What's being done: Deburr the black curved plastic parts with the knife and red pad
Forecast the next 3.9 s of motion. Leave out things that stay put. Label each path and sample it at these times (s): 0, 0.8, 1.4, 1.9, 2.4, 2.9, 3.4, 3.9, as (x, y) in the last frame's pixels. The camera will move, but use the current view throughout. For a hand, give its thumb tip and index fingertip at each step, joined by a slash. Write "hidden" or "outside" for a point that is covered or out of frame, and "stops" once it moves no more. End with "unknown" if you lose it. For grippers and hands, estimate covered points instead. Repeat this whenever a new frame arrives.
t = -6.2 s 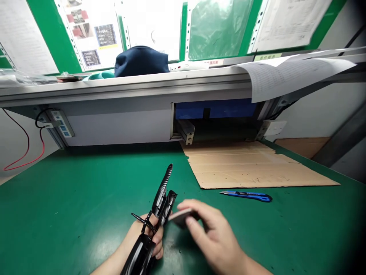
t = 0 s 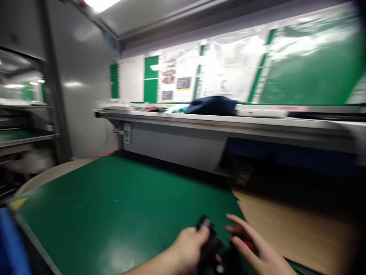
blue utility knife: hidden (307, 255) (301, 274) outside outside outside outside outside
black curved plastic parts: (208, 243) (220, 263) outside outside outside (222, 268) (226, 272) outside
left hand: (207, 217)/(215, 237) (227, 244)/(232, 270) outside outside (240, 265)/outside (232, 255)/(231, 258) (236, 261)/(233, 268) (242, 268)/(238, 264)
right hand: (231, 236)/(226, 219) (305, 254)/(296, 255) (237, 268)/outside outside outside (231, 267)/(249, 271) (227, 270)/outside outside

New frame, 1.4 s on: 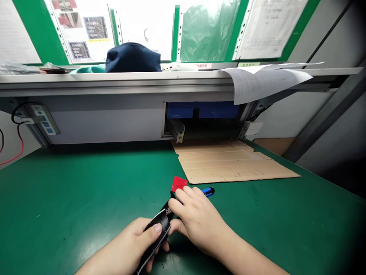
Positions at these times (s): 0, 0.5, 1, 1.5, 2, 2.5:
blue utility knife: (202, 193) (201, 197) (183, 213) (202, 194) (202, 199) (179, 224)
black curved plastic parts: (154, 235) (154, 239) (153, 230) (150, 224) (153, 226) (159, 231)
left hand: (164, 221)/(171, 236) (164, 224)/(165, 247) (160, 215)/(168, 226) (157, 209)/(161, 208) (159, 213)/(161, 217) (162, 217)/(164, 211)
right hand: (163, 216)/(177, 212) (167, 221)/(176, 219) (185, 226)/(183, 219) (161, 215)/(176, 209) (162, 217)/(175, 215) (176, 231)/(186, 229)

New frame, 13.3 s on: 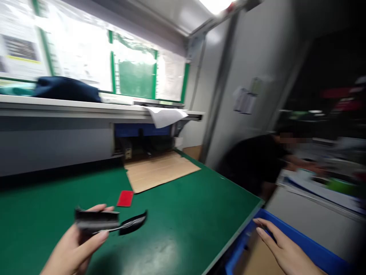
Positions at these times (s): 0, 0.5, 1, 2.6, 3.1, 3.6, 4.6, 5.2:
blue utility knife: hidden (95, 206) (119, 196) hidden hidden (97, 222) (123, 204) (124, 201)
black curved plastic part: hidden (58, 223) (67, 227) hidden hidden hidden hidden hidden
black curved plastic part: (133, 223) hidden hidden (89, 213) (88, 219) (86, 226) (72, 248) (73, 246)
right hand: (258, 230)/(253, 225) (85, 224)/(89, 206) (87, 227)/(100, 220) unknown

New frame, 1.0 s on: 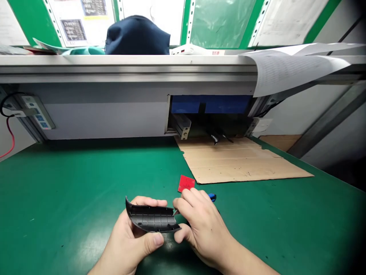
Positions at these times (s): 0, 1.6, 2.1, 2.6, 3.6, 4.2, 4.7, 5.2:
blue utility knife: (208, 199) hidden hidden (182, 223) (217, 213) (221, 211) (217, 214) (192, 232)
black curved plastic part: hidden (151, 187) (151, 193) (151, 200) (142, 217) (143, 216) (144, 216) (145, 218)
left hand: (163, 231)/(156, 205) (148, 199)/(144, 205) unknown

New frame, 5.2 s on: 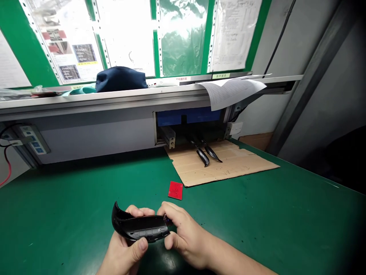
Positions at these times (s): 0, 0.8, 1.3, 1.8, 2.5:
blue utility knife: (168, 219) (174, 216) (178, 214) (191, 199) (192, 201)

